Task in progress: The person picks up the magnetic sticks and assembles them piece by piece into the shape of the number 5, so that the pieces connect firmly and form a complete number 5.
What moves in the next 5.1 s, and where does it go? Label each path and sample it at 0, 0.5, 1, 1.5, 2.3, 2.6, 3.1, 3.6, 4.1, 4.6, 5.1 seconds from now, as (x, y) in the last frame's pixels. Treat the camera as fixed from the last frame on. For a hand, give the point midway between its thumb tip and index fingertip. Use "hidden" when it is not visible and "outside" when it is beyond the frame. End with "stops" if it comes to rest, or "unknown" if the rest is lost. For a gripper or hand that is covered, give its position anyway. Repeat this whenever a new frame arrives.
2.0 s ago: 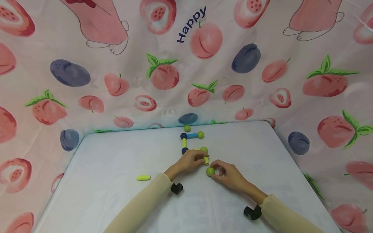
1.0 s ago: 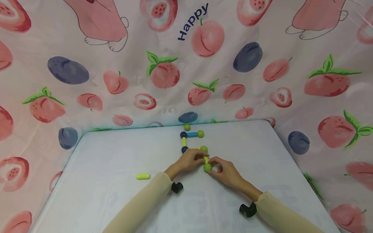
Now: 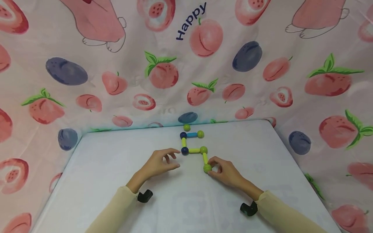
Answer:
yellow magnetic stick: (142, 177) (142, 177) (142, 177) (143, 178) (145, 176) (150, 174) (165, 171) (184, 168) (193, 168) (196, 168) (197, 168)
left hand: (181, 160) (163, 167) (150, 176) (146, 177) (149, 177) (154, 175) (168, 171) (186, 168) (196, 168) (199, 168) (200, 168)

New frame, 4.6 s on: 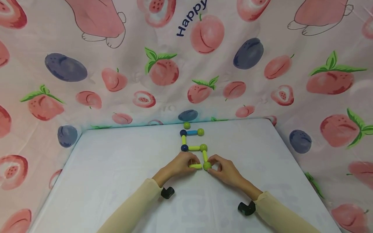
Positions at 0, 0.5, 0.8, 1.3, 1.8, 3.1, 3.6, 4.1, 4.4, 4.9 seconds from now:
left hand: (199, 166) (199, 166) (199, 165) (197, 152) (191, 135) (189, 125) stops

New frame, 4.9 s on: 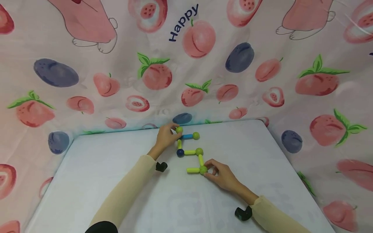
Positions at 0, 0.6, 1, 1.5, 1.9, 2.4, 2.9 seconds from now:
green magnetic ball: (179, 130) (175, 148) (176, 166) (178, 171) (178, 171) (178, 171) hidden
left hand: (181, 130) (178, 148) (178, 166) (180, 170) stops

